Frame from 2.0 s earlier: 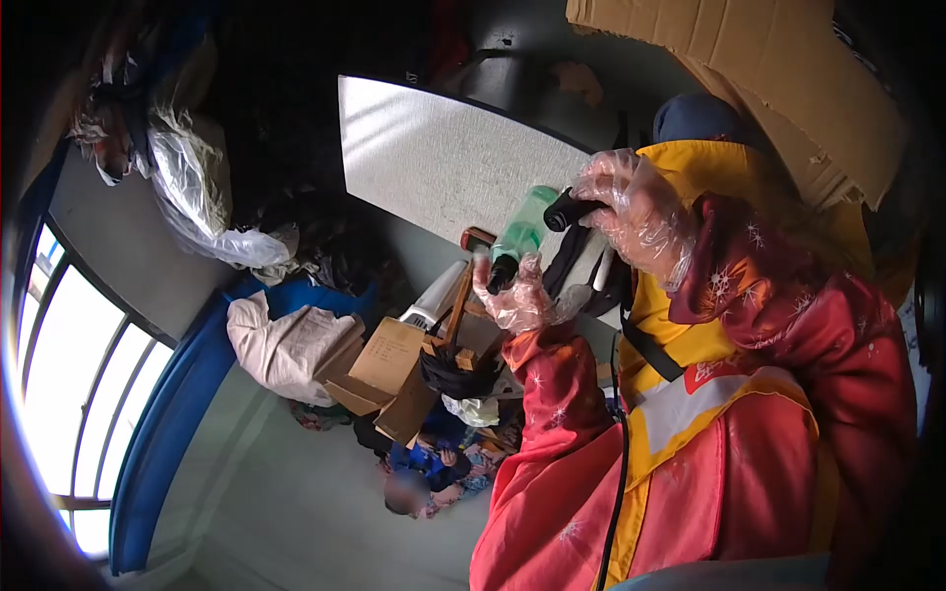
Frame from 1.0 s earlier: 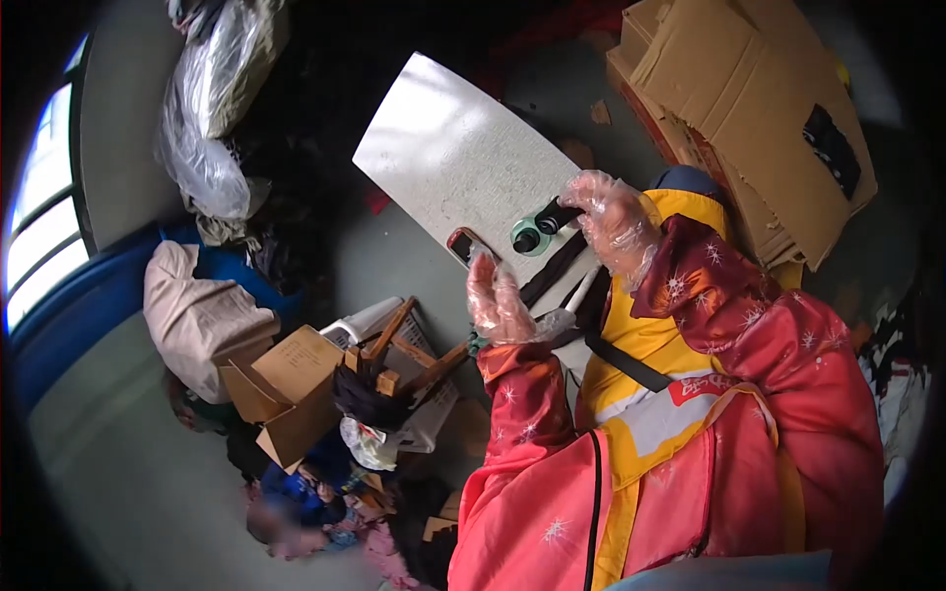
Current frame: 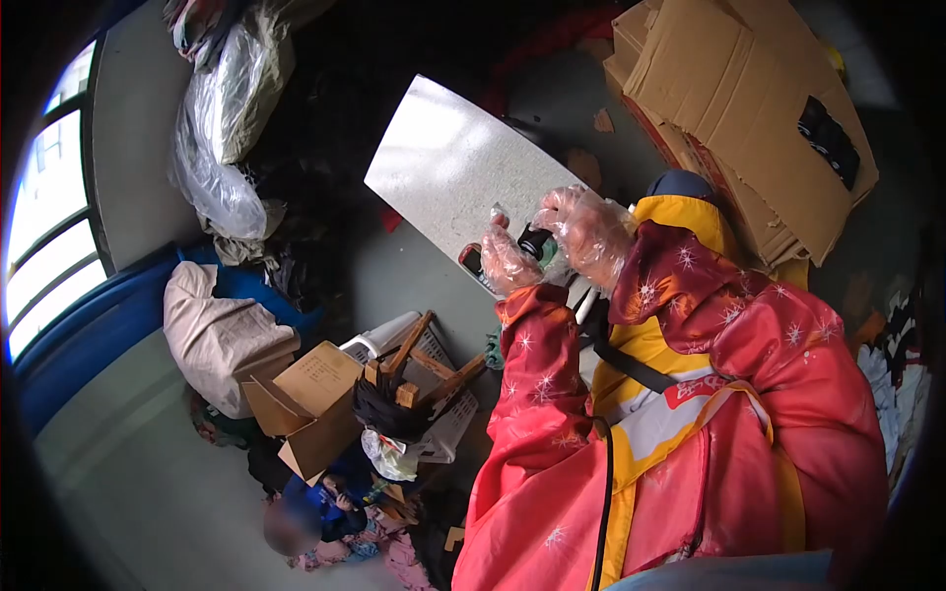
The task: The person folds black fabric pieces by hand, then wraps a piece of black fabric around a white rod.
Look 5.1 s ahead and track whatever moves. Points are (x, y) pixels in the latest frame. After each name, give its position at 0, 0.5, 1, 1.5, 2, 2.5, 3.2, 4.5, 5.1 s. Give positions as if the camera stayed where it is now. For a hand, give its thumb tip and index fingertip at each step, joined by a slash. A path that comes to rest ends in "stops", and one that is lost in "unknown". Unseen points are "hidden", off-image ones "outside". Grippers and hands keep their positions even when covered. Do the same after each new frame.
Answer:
small folded black fabric piece: (534, 239) (538, 240) (546, 243) (554, 219) (547, 223) (553, 226) (557, 227) (608, 270) (622, 260)
left hand: (491, 231)/(499, 219) (489, 229)/(504, 223) (499, 223)/(495, 213) (493, 227)/(505, 222) (505, 249)/(494, 221) (494, 231)/(485, 219) (492, 237)/(467, 218) (586, 298)/(568, 266) (609, 279)/(602, 260)
right hand: (559, 229)/(542, 221) (563, 227)/(547, 220) (568, 228)/(553, 221) (561, 229)/(564, 229) (554, 222)/(554, 229) (560, 224)/(562, 231) (565, 230)/(563, 237) (624, 264)/(628, 281) (639, 257)/(620, 262)

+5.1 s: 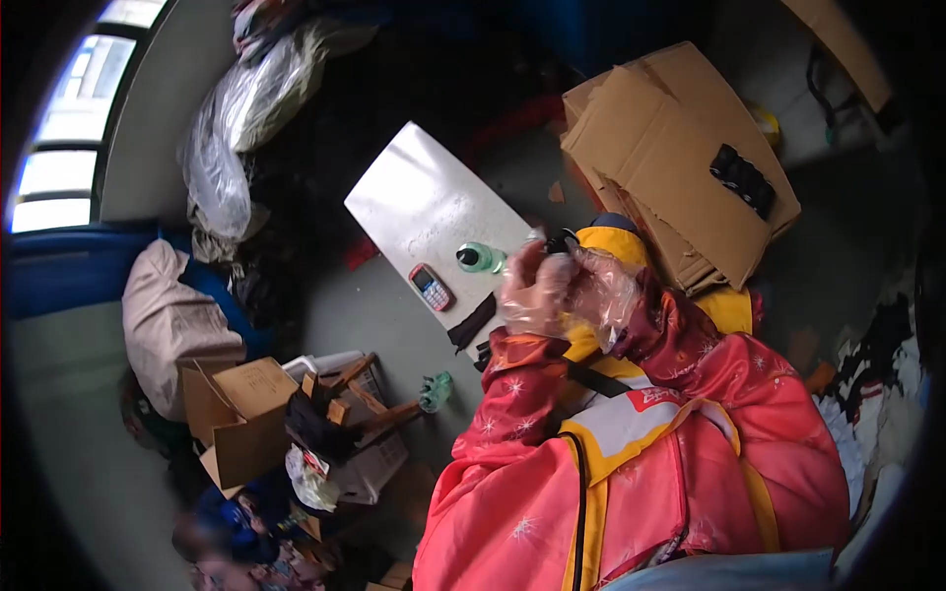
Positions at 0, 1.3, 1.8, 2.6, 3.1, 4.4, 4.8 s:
small folded black fabric piece: (560, 244) (469, 212) (475, 214) (456, 248) (491, 251) (492, 247) (488, 241)
left hand: (548, 254)/(544, 246) (476, 322)/(455, 308) (479, 302)/(456, 294) (488, 281)/(452, 257) (499, 272)/(451, 261) (464, 271)/(459, 260) (470, 268)/(460, 247)
right hand: (574, 243)/(559, 247) (470, 221)/(479, 215) (478, 220)/(484, 217) (463, 251)/(461, 237) (501, 254)/(499, 244) (499, 249)/(497, 252) (492, 246)/(491, 250)

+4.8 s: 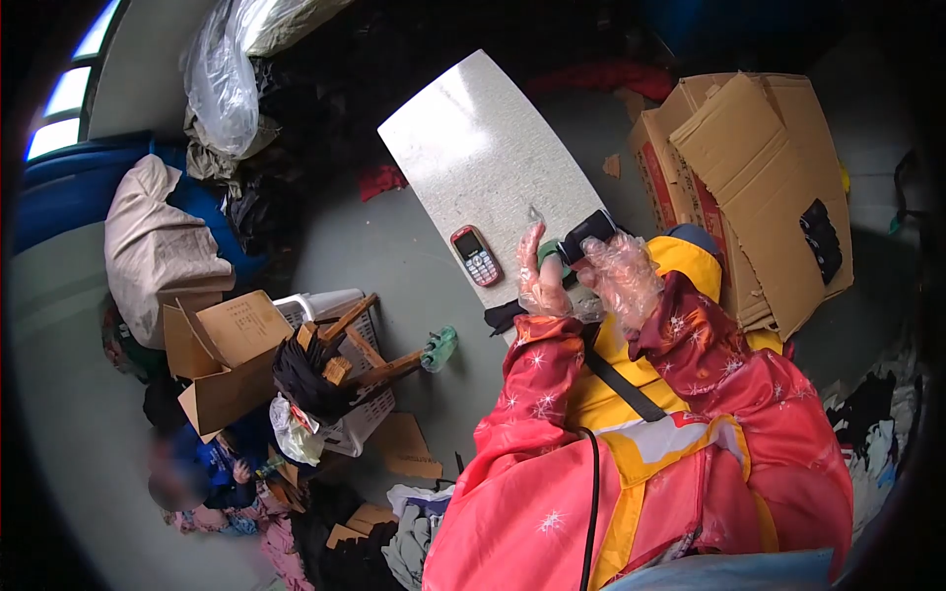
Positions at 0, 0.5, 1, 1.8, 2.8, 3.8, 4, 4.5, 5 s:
small folded black fabric piece: (587, 235) (584, 236) (584, 236) (607, 237) (643, 279) (714, 319) (718, 341) (802, 259) (807, 208)
left hand: (557, 261)/(542, 226) (546, 254)/(528, 219) (539, 255)/(535, 233) (522, 259)/(517, 237) (640, 310)/(632, 312) (725, 331)/(724, 311) (729, 330)/(725, 325) (712, 308)/(705, 286) (702, 299)/(695, 293)
right hand: (592, 243)/(587, 245) (583, 250)/(579, 242) (591, 245)/(582, 239) (621, 243)/(613, 248) (657, 291)/(644, 301) (731, 347)/(736, 321) (730, 346)/(739, 327) (804, 264)/(804, 266) (806, 215)/(806, 203)

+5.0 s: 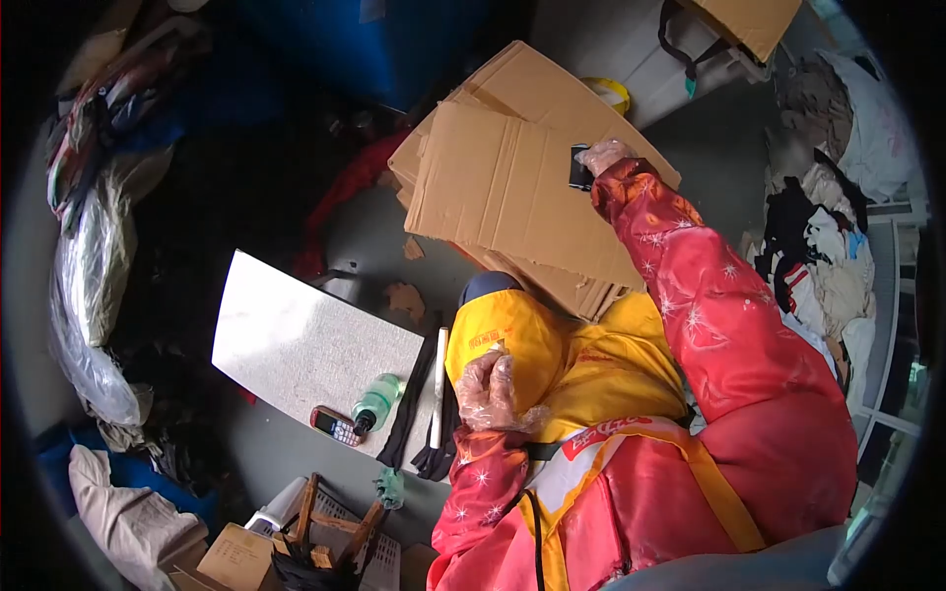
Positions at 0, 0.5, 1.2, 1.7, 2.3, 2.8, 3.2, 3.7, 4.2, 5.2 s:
black fabric piece with long strap: hidden hidden hidden (453, 459) (505, 427) (510, 393) (517, 401) (526, 386) stops
left hand: (506, 361)/(499, 358) (495, 381)/(489, 374) (423, 393)/(412, 390) (444, 454)/(438, 456) (496, 423)/(487, 408) (528, 415)/(524, 390) (531, 402)/(518, 402) (532, 401)/(523, 389) (521, 395)/(519, 386) (541, 405)/(522, 387)
right hand: (585, 173)/(579, 161) (583, 152)/(592, 149) (622, 270)/(626, 253) (459, 418)/(454, 437) (522, 439)/(516, 440) (533, 425)/(525, 428) (534, 406)/(525, 384) (538, 388)/(537, 380) (531, 379)/(527, 361) (546, 392)/(534, 379)

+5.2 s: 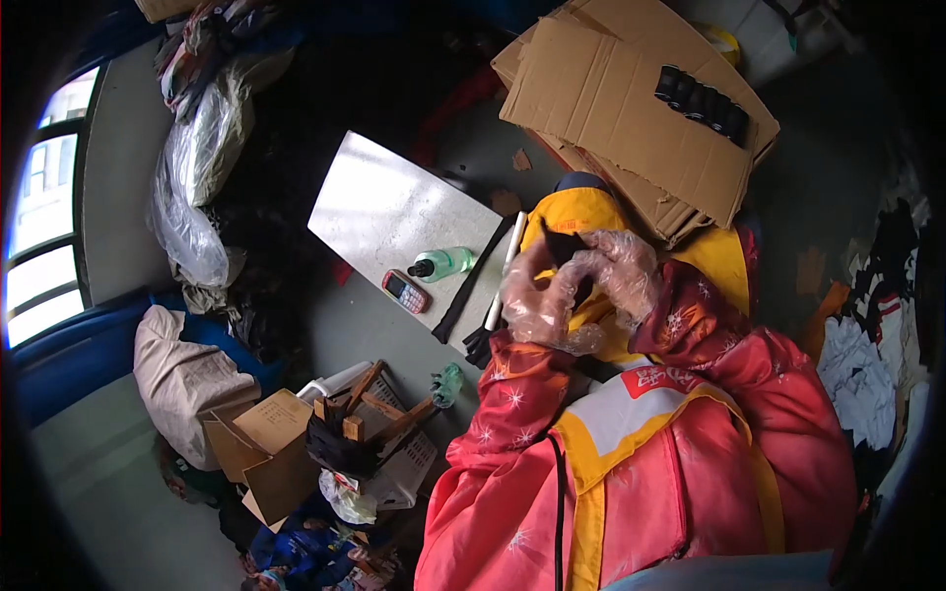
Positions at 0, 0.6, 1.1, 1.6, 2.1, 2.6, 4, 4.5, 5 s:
black fabric piece with long strap: (565, 251) (576, 271) (600, 217) (589, 240) (582, 277) (591, 282) (522, 391) (664, 218) (761, 33)
white rod: (506, 270) (506, 270) (514, 253) (495, 252) (616, 280) (607, 272) (508, 396) (666, 173) outside
left hand: (578, 267)/(564, 246) (575, 289)/(566, 301) (510, 270)/(513, 269) (504, 298)/(509, 301) (572, 307)/(572, 285) (568, 304)/(566, 293) (511, 406)/(511, 375) (643, 244)/(635, 204) (753, 38)/outside
right hand: (585, 254)/(579, 243) (585, 267)/(583, 249) (627, 250)/(612, 219) (611, 254)/(596, 220) (595, 273)/(593, 247) (604, 281)/(600, 250) (532, 391)/(534, 357) (659, 210)/(647, 194) (776, 36)/(764, 32)

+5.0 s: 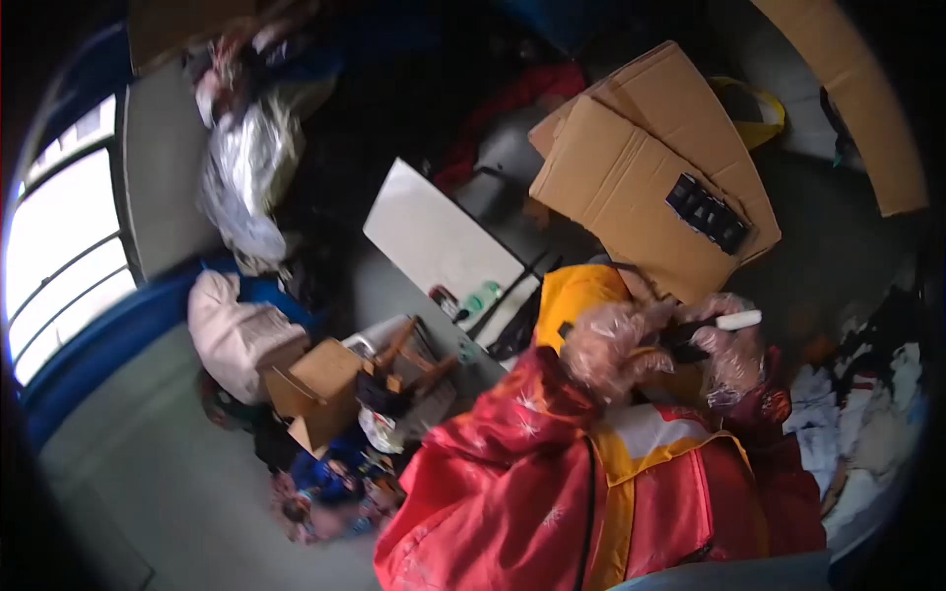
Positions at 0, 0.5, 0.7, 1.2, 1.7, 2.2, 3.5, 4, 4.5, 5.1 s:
black fabric piece with long strap: (680, 343) (772, 313) (782, 301) (725, 358) (573, 537) (515, 571) (404, 537) (452, 539) (453, 572) (449, 572)
white rod: (698, 327) (745, 311) (759, 297) (704, 365) (568, 535) (514, 571) (404, 536) (455, 540) (453, 571) (451, 572)
left hand: (657, 360)/(664, 308) (550, 436)/(547, 433) (635, 469)/(633, 470) (687, 490)/(690, 492) (632, 503)/(636, 499) (571, 559)/(573, 553) (399, 538)/(404, 537) (448, 539)/(455, 538) (453, 569)/(461, 569) (450, 570)/(451, 568)
right hand: (702, 337)/(708, 316) (787, 302)/(782, 288) (797, 283)/(787, 273) (729, 351)/(726, 335) (572, 539)/(567, 533) (514, 570)/(511, 568) (408, 538)/(409, 537) (459, 542)/(464, 541) (453, 577)/(457, 578) (450, 577)/(454, 577)

